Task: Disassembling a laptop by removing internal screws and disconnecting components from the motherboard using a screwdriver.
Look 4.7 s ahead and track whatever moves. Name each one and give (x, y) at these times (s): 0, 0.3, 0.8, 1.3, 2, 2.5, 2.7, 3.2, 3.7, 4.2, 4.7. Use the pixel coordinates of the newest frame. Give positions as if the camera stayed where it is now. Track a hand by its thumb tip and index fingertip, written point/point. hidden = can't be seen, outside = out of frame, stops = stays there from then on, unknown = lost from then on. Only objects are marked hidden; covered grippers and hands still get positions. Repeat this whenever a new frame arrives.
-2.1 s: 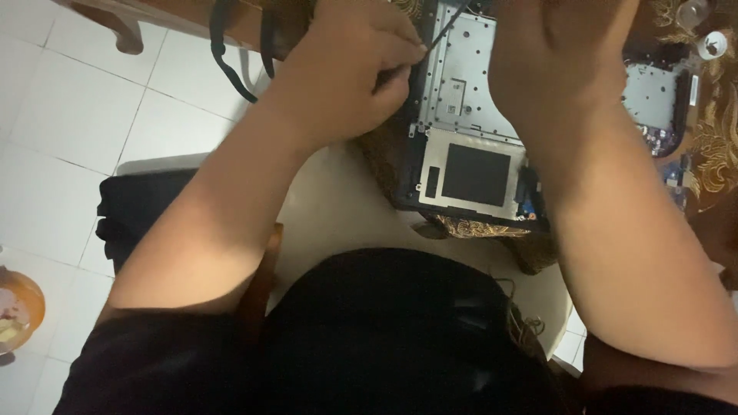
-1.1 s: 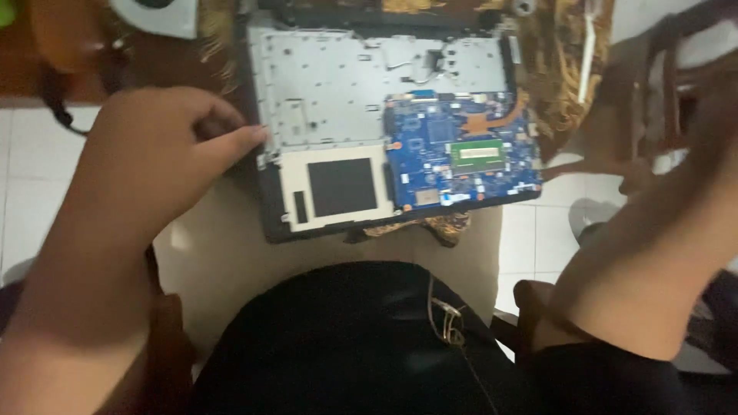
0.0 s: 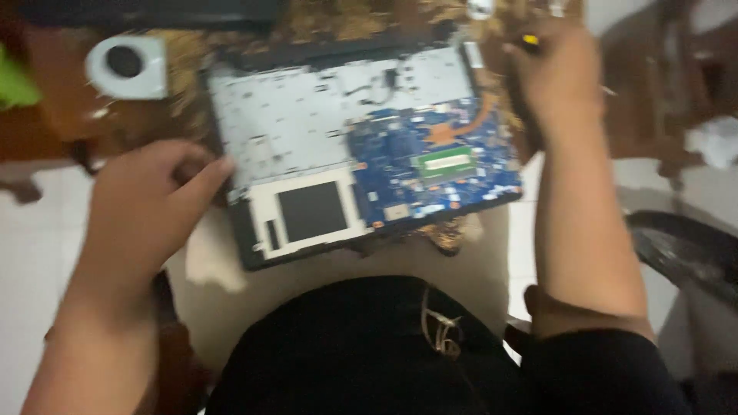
yellow and black screwdriver: (530, 40) (534, 35) (531, 39) (536, 37) (439, 245) (429, 250) (424, 246) (441, 232) (390, 199) (298, 157) (296, 159)
left hand: (227, 162)/(217, 176) (186, 133)/(214, 177) (188, 133)/(214, 175) (185, 135)/(205, 157) (341, 300)/(354, 271) (344, 298)/(346, 284) (329, 281)/(335, 270) (217, 169)/(220, 167) (227, 168)/(230, 163) (230, 168)/(232, 165) (233, 169)/(233, 164)
right hand: (507, 49)/(511, 40) (516, 44)/(514, 32) (512, 46)/(525, 35) (534, 46)/(529, 35) (388, 271)/(381, 272) (375, 287)/(365, 282) (366, 271)/(353, 266) (399, 254)/(362, 256) (404, 226)/(410, 187) (323, 158)/(342, 139) (317, 161)/(337, 138)

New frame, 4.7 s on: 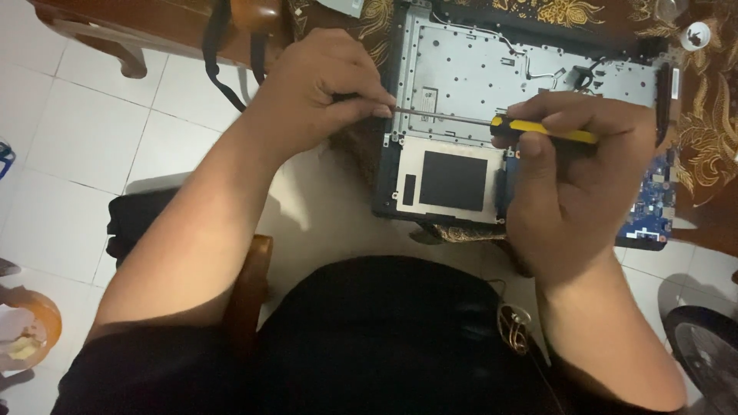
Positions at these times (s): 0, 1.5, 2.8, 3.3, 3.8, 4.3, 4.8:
yellow and black screwdriver: (507, 124) (473, 75) (470, 97) (484, 89) (479, 92) (475, 98) (503, 95)
tiny dark screw: (394, 108) (383, 112) (384, 112) (379, 107) (382, 110) stops
left hand: (393, 111)/(394, 107) (364, 117)/(381, 107) (367, 111)/(389, 105) (372, 99)/(385, 87) (388, 119)/(388, 101) (387, 114)/(388, 109) (385, 113)/(388, 110)
right hand: (538, 135)/(566, 118) (511, 54)/(516, 34) (493, 97)/(525, 70) (525, 78)/(549, 66) (517, 80)/(541, 69) (506, 94)/(537, 73) (549, 92)/(572, 77)

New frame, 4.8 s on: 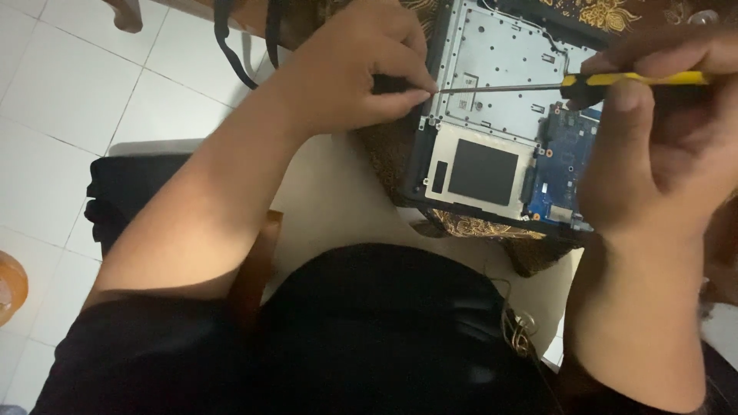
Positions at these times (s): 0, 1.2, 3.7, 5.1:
yellow and black screwdriver: (574, 85) (548, 84) hidden hidden
left hand: (426, 94)/(429, 92) (426, 92)/(432, 88) (452, 74)/(467, 63) (413, 91)/(432, 90)
right hand: (631, 85)/(650, 74) (590, 76)/(616, 70) unknown

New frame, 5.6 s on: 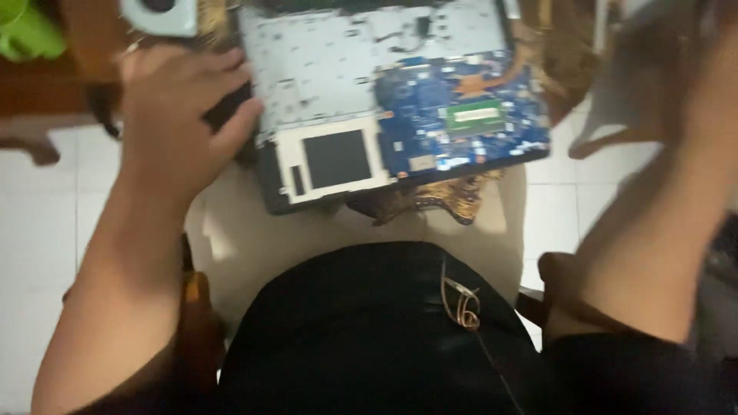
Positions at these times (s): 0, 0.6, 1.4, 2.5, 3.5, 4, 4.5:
yellow and black screwdriver: hidden (599, 47) (628, 54) (552, 65) outside outside outside
left hand: (257, 102)/(251, 73) (254, 108)/(251, 95) (250, 109)/(250, 93) (257, 111)/(241, 60) (245, 97)/(211, 29) (193, 70)/(182, 6) (208, 76)/(203, 13)
right hand: (686, 31)/outside (593, 58)/(584, 51) (616, 69)/(607, 73) (548, 65)/(545, 26) (547, 15)/(545, 10) outside outside

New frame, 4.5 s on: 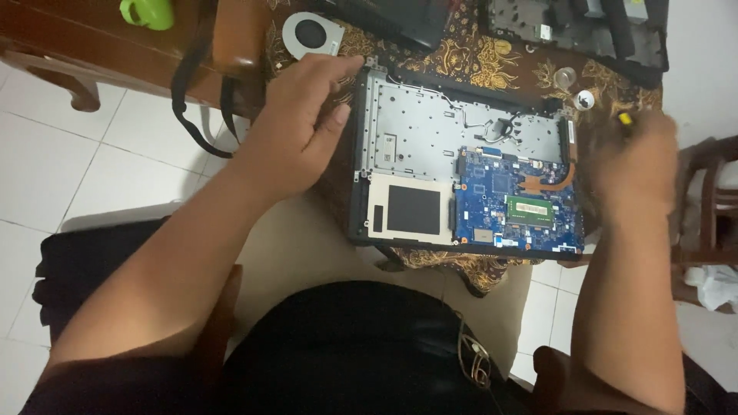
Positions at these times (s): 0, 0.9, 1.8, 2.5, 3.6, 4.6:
yellow and black screwdriver: (625, 120) (499, 217) (503, 249) (518, 256) (552, 225) (550, 196)
tiny dark screw: hidden hidden (463, 208) hidden (421, 172) (419, 166)
left hand: (344, 109)/(358, 63) (445, 216)/(480, 196) (454, 206)/(467, 219) (428, 185)/(435, 198) (419, 164)/(412, 171) (420, 170)/(414, 164)
right hand: (603, 100)/(613, 141) (493, 205)/(497, 197) (461, 208)/(479, 214) (490, 254)/(475, 235) (578, 246)/(633, 228) (587, 200)/(626, 200)

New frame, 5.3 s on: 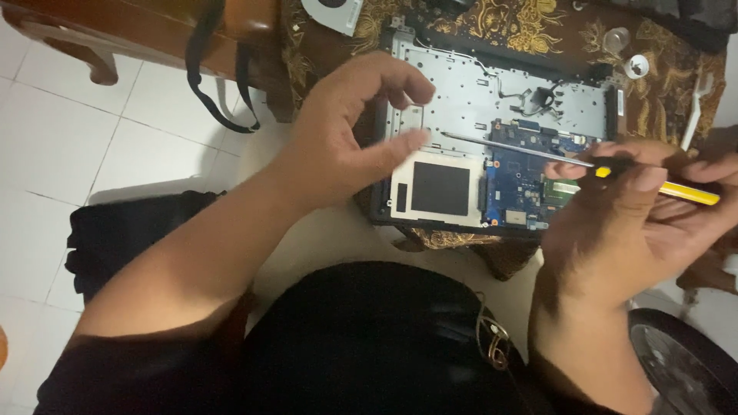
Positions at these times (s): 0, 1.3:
yellow and black screwdriver: (600, 168) outside
tiny dark screw: (444, 134) (372, 49)
left hand: (419, 133)/(424, 100) (400, 101)/(383, 54)
right hand: (649, 173)/(689, 171) outside

